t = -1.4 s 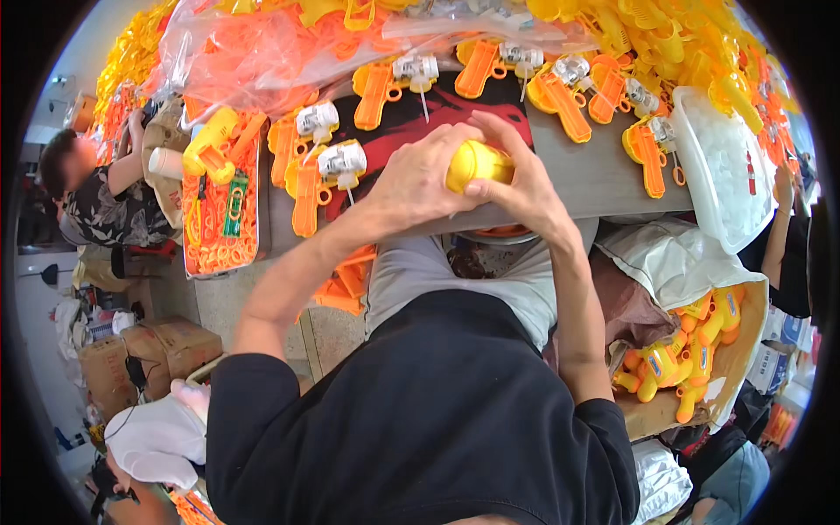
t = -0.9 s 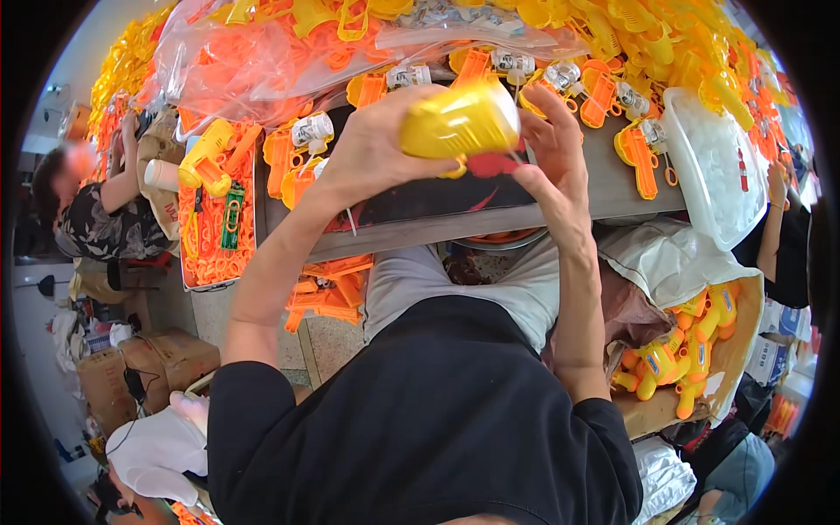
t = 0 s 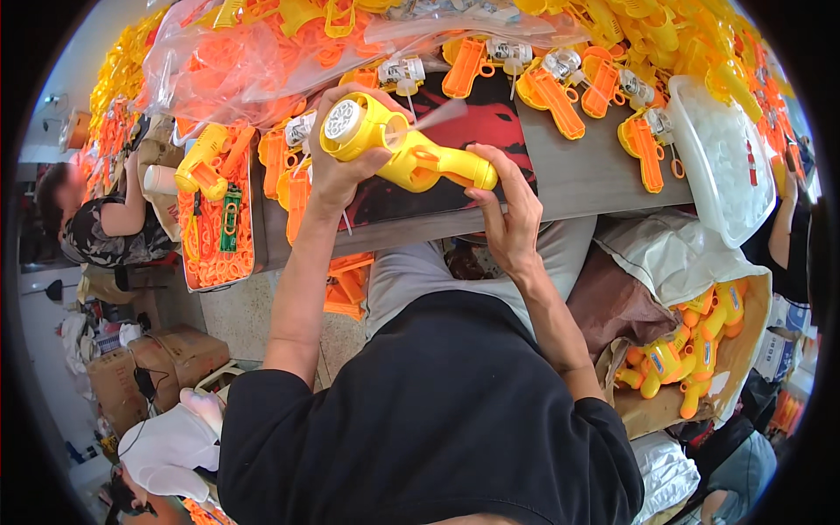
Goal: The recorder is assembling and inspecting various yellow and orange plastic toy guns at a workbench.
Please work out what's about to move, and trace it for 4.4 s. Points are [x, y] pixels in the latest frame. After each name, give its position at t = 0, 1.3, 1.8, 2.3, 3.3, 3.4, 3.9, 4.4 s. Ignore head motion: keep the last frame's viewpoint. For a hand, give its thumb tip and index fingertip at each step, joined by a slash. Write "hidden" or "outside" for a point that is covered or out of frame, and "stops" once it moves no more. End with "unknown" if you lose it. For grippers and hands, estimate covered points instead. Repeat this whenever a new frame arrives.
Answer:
yellow toy bubble gun with orange trigger: [394, 144] [183, 221] stops
toy gun half with orange grip and white motor: [295, 192] [295, 192] [432, 155] [453, 150] [453, 150] [453, 150] [431, 184] [428, 176]
yellow toy gun shell half: hidden hidden hidden hidden [559, 13] [558, 38] [468, 146] [469, 150]
left hand: [387, 151]/[372, 88] [222, 203]/[202, 191] [463, 221]/[460, 170] outside outside [585, 60]/outside [468, 180]/[497, 109] [454, 168]/[484, 123]
right hand: [471, 188]/[478, 149] [509, 175]/[501, 165] [541, 126]/[533, 117] [529, 140]/[522, 130] [598, 39]/[569, 18] [562, 60]/[517, 48] [506, 179]/[515, 124] [494, 181]/[501, 122]

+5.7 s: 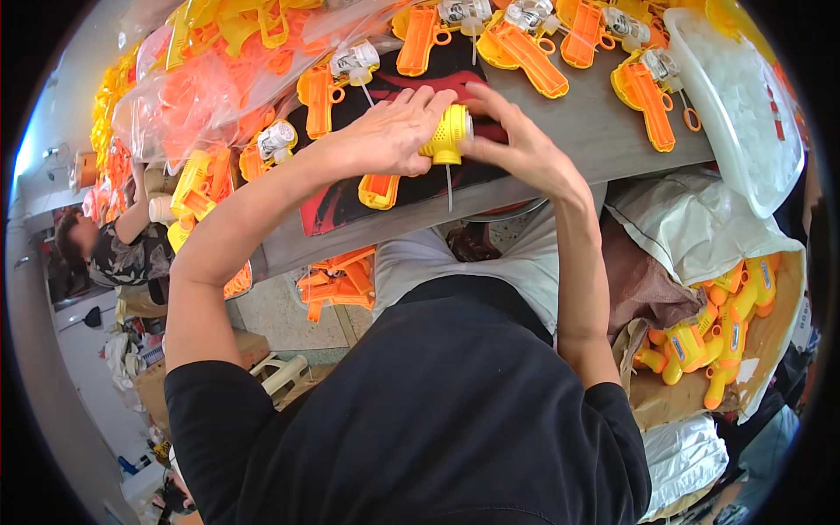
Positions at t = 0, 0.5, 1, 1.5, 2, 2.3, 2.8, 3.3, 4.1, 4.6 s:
toy gun half with orange grip and white motor: [391, 173] [397, 156] [400, 150] [380, 130] [360, 136] [377, 122] [349, 132] [345, 147] [341, 150] [351, 150]
yellow toy gun shell half: [441, 133] [415, 130] [399, 135] [357, 108] [328, 127] [350, 121] [316, 134] [308, 149] [310, 160] [327, 154]
left hand: [419, 159]/[447, 94] [403, 147]/[401, 103] [403, 173]/[377, 114] [385, 162]/[367, 78] [355, 151]/[338, 97] [385, 142]/[346, 95] [353, 142]/[305, 107] [348, 156]/[304, 123] [353, 173]/[300, 130] [353, 170]/[322, 119]
right hand: [465, 148]/[467, 88] [459, 160]/[455, 109] [431, 167]/[440, 103] [427, 154]/[460, 46] [421, 186]/[433, 122] [440, 158]/[452, 163] [422, 148]/[441, 162] [422, 152]/[426, 115] [415, 151]/[446, 159] [417, 165]/[413, 139]

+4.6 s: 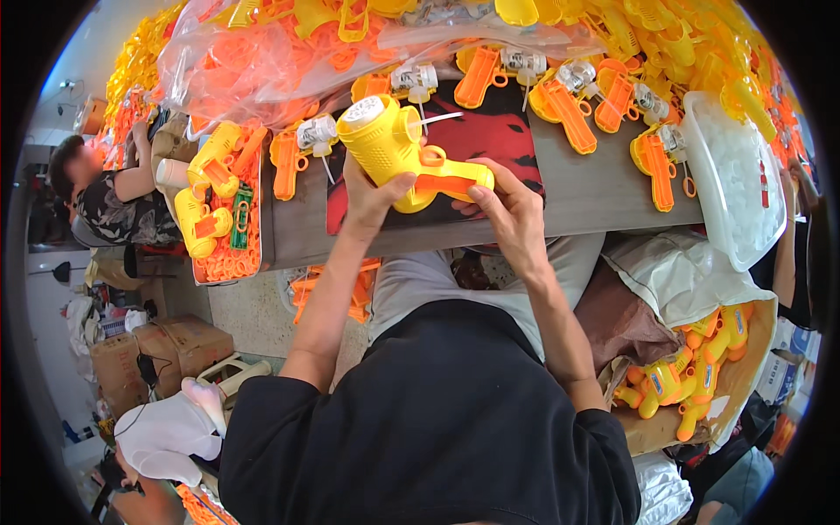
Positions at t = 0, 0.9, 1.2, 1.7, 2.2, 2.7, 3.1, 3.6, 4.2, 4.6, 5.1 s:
toy gun half with orange grip and white motor: [407, 157] [403, 173] [413, 166] [434, 198] [441, 184] [442, 179] [434, 151] [428, 157] [425, 160] stops
yellow toy gun shell half: [388, 154] [397, 184] [406, 182] [413, 197] [424, 185] [435, 189] [416, 151] [407, 154] [405, 157] stops
left hand: [415, 175]/[390, 120] [430, 213]/[398, 123] [433, 208]/[408, 114] [401, 136]/[448, 142] [437, 167]/[437, 129] [478, 211]/[448, 132] [440, 179]/[419, 113] [447, 189]/[426, 130] [456, 191]/[405, 129] [457, 192]/[405, 133] [454, 191]/[393, 131]
right hand: [471, 187]/[468, 163] [437, 195]/[438, 147] [439, 199]/[451, 150] [448, 184]/[451, 151] [449, 187]/[466, 152] [473, 194]/[475, 158] [499, 218]/[500, 168] [491, 217]/[501, 166] [500, 220]/[482, 179] [506, 214]/[487, 179] [508, 201]/[484, 172]

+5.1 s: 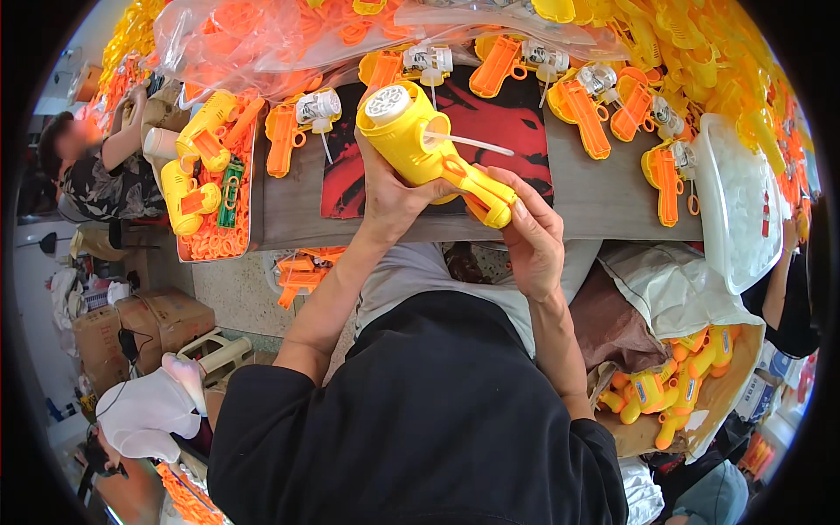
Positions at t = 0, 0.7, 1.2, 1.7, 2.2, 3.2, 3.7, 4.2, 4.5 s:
toy gun half with orange grip and white motor: [427, 148] [430, 147] [432, 132] [447, 137] [436, 133] [436, 131] [444, 128] [433, 122] [429, 118]
yellow toy gun shell half: [407, 147] [413, 146] [416, 129] [431, 133] [421, 129] [420, 125] [428, 123] [416, 115] [413, 111]
left hand: [461, 184]/[400, 115] [468, 175]/[380, 103] [454, 167]/[426, 112] [451, 153]/[437, 114] [437, 165]/[434, 171] [443, 163]/[446, 169] [445, 159]/[444, 166] [437, 142]/[398, 127] [444, 129]/[415, 97]
right hand: [518, 201]/[493, 167] [480, 203]/[485, 170] [463, 202]/[479, 171] [471, 178]/[455, 181] [460, 168]/[450, 174] [460, 162]/[447, 169] [466, 168]/[446, 165] [467, 142]/[444, 158] [470, 127]/[442, 152]

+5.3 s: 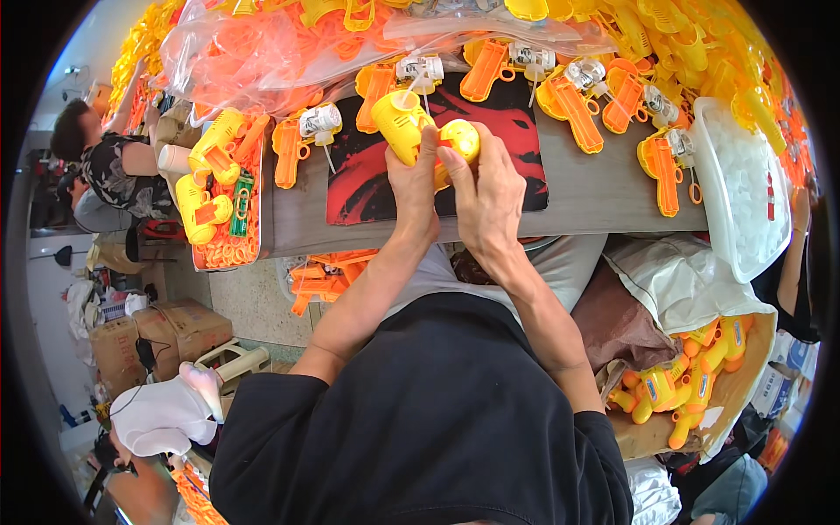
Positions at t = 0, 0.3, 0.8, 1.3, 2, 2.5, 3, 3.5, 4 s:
toy gun half with orange grip and white motor: [423, 131] [451, 147] [451, 154] [470, 153] [483, 161] [437, 151] [430, 140] [448, 146] [430, 149]
yellow toy gun shell half: [404, 134] [440, 156] [446, 159] [467, 166] [477, 174] [422, 159] [414, 142] [438, 156] [416, 152]
left hand: [424, 129]/[417, 128] [451, 166]/[410, 108] [463, 177]/[465, 137] [478, 167]/[482, 133] [481, 162]/[499, 131] [445, 193]/[405, 120] [455, 169]/[433, 128] [463, 195]/[432, 125] [395, 143]/[434, 109]
right hand: [441, 151]/[467, 125] [470, 168]/[481, 120] [469, 174]/[471, 126] [488, 173]/[492, 129] [497, 171]/[502, 130] [511, 186]/[510, 152] [481, 204]/[495, 161] [455, 162]/[475, 129] [494, 160]/[477, 150]

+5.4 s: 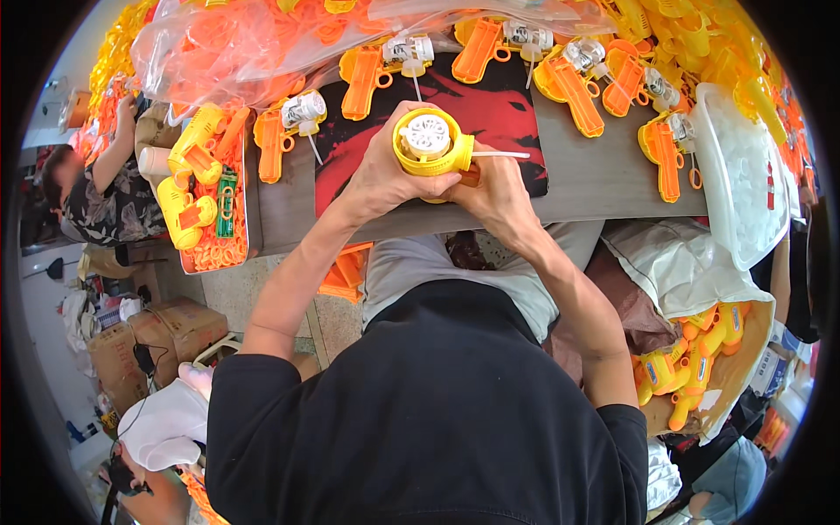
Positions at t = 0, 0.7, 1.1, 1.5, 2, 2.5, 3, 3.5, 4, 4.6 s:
toy gun half with orange grip and white motor: [433, 150] [469, 137] [474, 140] [498, 130] [502, 157] [497, 159] [480, 161] [489, 176] [497, 168] [508, 161]
yellow toy gun shell half: [429, 164] [470, 153] [473, 154] [502, 143] [495, 169] [489, 170] [478, 174] [485, 187] [494, 181] [504, 175]
left hand: [462, 179]/[445, 119] [448, 179]/[411, 98] [480, 191]/[468, 111] [481, 169]/[474, 76] [476, 191]/[483, 133] [479, 194]/[484, 139] [486, 195]/[483, 141] [491, 201]/[482, 150] [492, 195]/[484, 146] [497, 199]/[500, 138]
right hand: [438, 184]/[446, 151] [514, 166]/[509, 120] [462, 183]/[482, 104] [499, 157]/[515, 95] [500, 185]/[510, 118] [492, 190]/[505, 139] [511, 183]/[507, 111] [515, 197]/[508, 145] [531, 189]/[507, 133] [527, 181]/[526, 122]

